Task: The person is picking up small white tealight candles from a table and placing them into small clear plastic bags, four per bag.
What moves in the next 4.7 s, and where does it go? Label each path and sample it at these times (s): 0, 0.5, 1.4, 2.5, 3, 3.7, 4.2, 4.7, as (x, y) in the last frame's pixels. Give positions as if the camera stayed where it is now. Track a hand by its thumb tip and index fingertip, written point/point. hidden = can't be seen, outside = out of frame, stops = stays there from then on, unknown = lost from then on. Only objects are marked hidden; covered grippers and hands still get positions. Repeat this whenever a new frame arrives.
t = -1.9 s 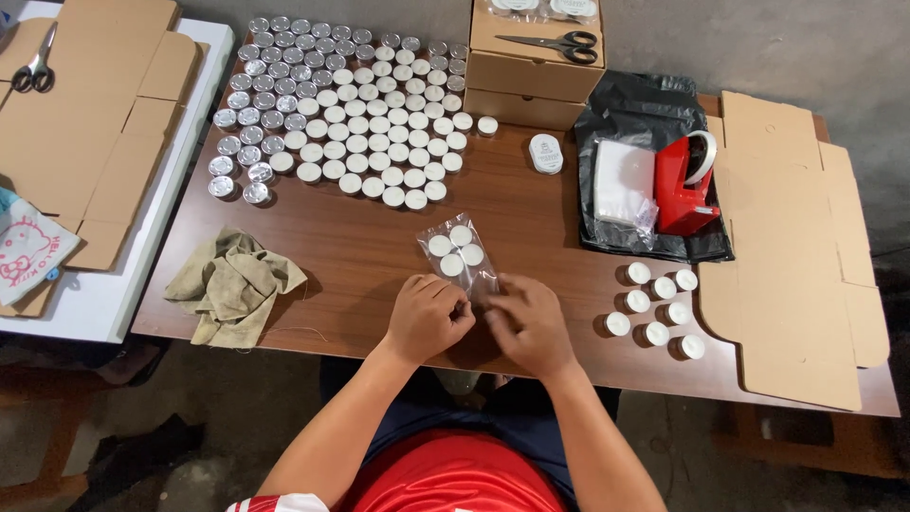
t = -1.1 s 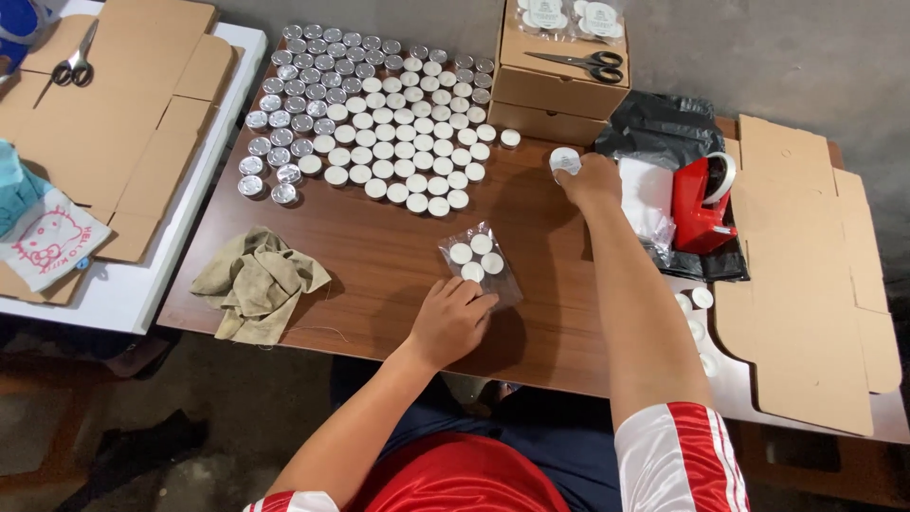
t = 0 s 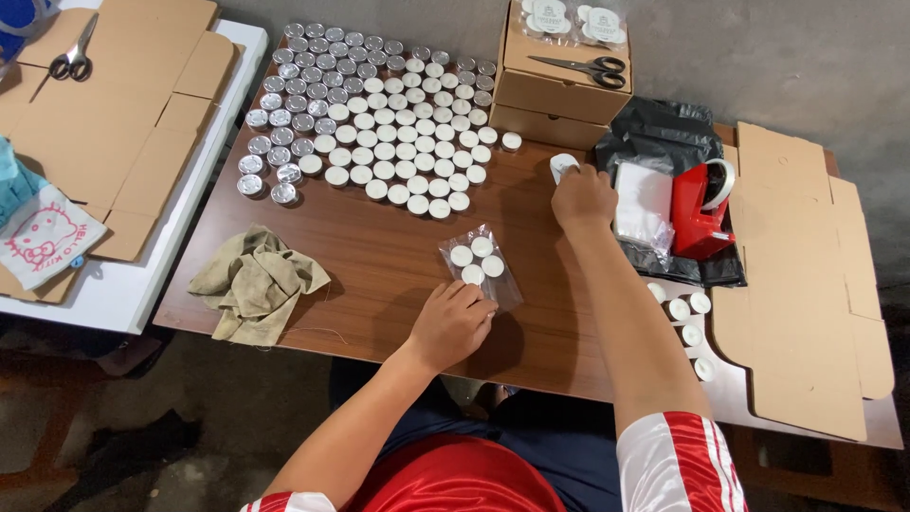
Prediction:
white oval printed label: (564, 169) (565, 171) (531, 295) (511, 314) (532, 303) (501, 326) (501, 300) (498, 287)
left hand: (488, 313)/(487, 310) (488, 311)/(488, 310) (487, 313)/(483, 307) (485, 302)/(499, 300) (486, 311)/(488, 288) (483, 294)/(478, 301) stops
right hand: (564, 180)/(575, 180) (558, 178)/(574, 189) (546, 290)/(547, 271) (528, 322)/(519, 311) (543, 307)/(541, 288) (503, 354)/(501, 319) (501, 329)/(496, 312) (505, 320)/(500, 313)

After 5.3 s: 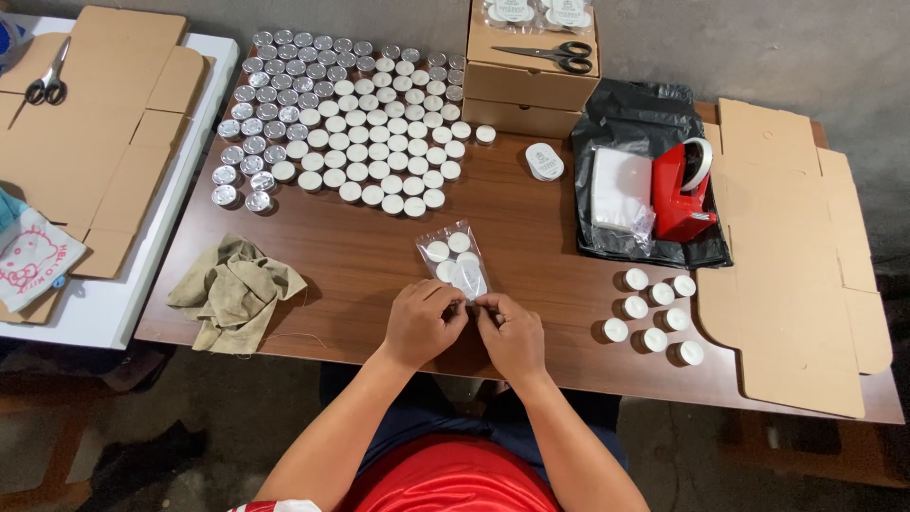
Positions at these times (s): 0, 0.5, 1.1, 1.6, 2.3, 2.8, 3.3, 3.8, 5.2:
white oval printed label: (468, 277) (462, 272) (458, 267) (455, 266) (455, 265) (453, 252) stops
right hand: (482, 313)/(476, 305) (486, 314)/(470, 295) (493, 322)/(468, 283) (482, 322)/(466, 301) (480, 322)/(462, 302) (466, 333)/(456, 303) (468, 330)/(464, 298) (465, 328)/(460, 304) (460, 336)/(461, 302)

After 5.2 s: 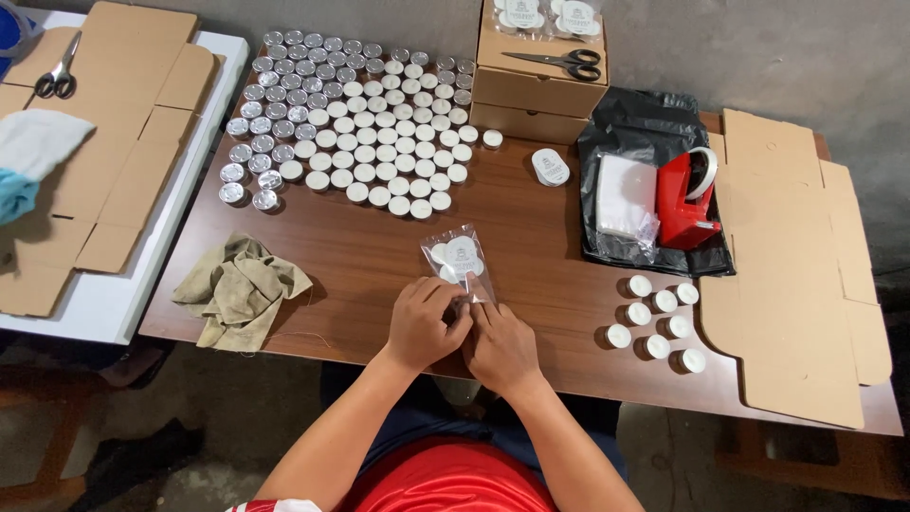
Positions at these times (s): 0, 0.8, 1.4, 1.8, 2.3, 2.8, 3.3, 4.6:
left hand: (467, 304)/(466, 297) (480, 300)/(444, 249) (487, 305)/(449, 254) (486, 305)/(448, 256) (485, 303)/(447, 256) (484, 302)/(443, 256) (483, 302)/(442, 257) (440, 300)/(452, 296)
right hand: (463, 339)/(466, 305) (459, 332)/(468, 288) (470, 352)/(468, 307) (469, 350)/(464, 314) (457, 339)/(463, 314) (458, 332)/(467, 292) (455, 335)/(459, 294) (509, 302)/(493, 279)

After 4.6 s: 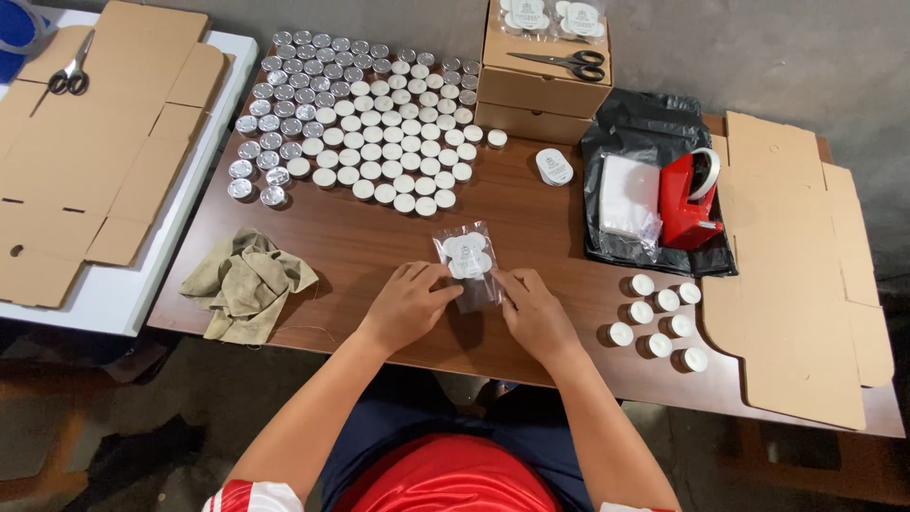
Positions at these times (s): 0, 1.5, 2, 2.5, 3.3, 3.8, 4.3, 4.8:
clear plastic bag of four tealights: (468, 262) (471, 305) (476, 310) (477, 313) (478, 319) stops
left hand: (443, 296)/(455, 292) (472, 291)/(464, 256) (471, 290)/(469, 271) (471, 294)/(463, 268) (463, 297)/(466, 286) (463, 317)/(463, 307) (476, 318)/(477, 288) (471, 309)/(469, 309)
right hand: (512, 299)/(496, 276) (491, 284)/(490, 274) (496, 288)/(495, 278) (496, 290)/(495, 280) (500, 302)/(499, 294) (501, 312)/(499, 302) (504, 310)/(504, 306) (500, 312)/(495, 308)

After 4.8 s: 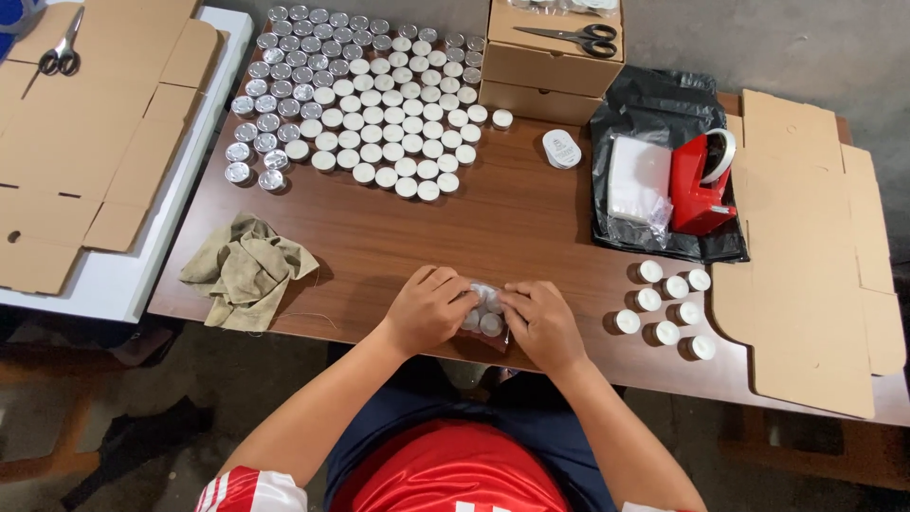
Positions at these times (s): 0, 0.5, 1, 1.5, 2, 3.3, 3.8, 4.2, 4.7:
left hand: (473, 298)/(471, 298) (492, 350)/(482, 306) (485, 333)/(479, 312) stops
right hand: (503, 301)/(498, 297) (510, 306)/(500, 298) (504, 313)/(499, 308) (503, 319)/(496, 310) (499, 325)/(496, 310) (727, 196)/(720, 198) (731, 221)/(728, 218) (722, 219)/(720, 225) (699, 231)/(699, 236)

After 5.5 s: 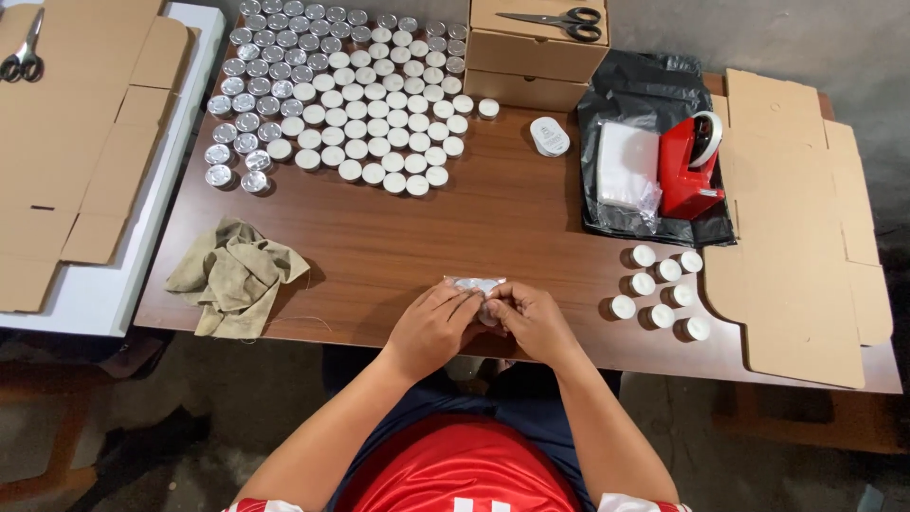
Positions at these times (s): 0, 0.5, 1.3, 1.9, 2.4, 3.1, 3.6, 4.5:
left hand: (481, 317)/(483, 294) (485, 319)/(481, 287) (479, 317)/(475, 300) (484, 318)/(476, 299) (486, 319)/(476, 296) (482, 322)/(477, 295) (484, 332)/(477, 281) (467, 305)/(452, 266)
right hand: (488, 302)/(484, 298) (497, 300)/(495, 289) (491, 297)/(496, 290) (486, 292)/(498, 287) (488, 299)/(498, 291) (483, 327)/(484, 293) (497, 337)/(500, 280) (453, 343)/(473, 279)

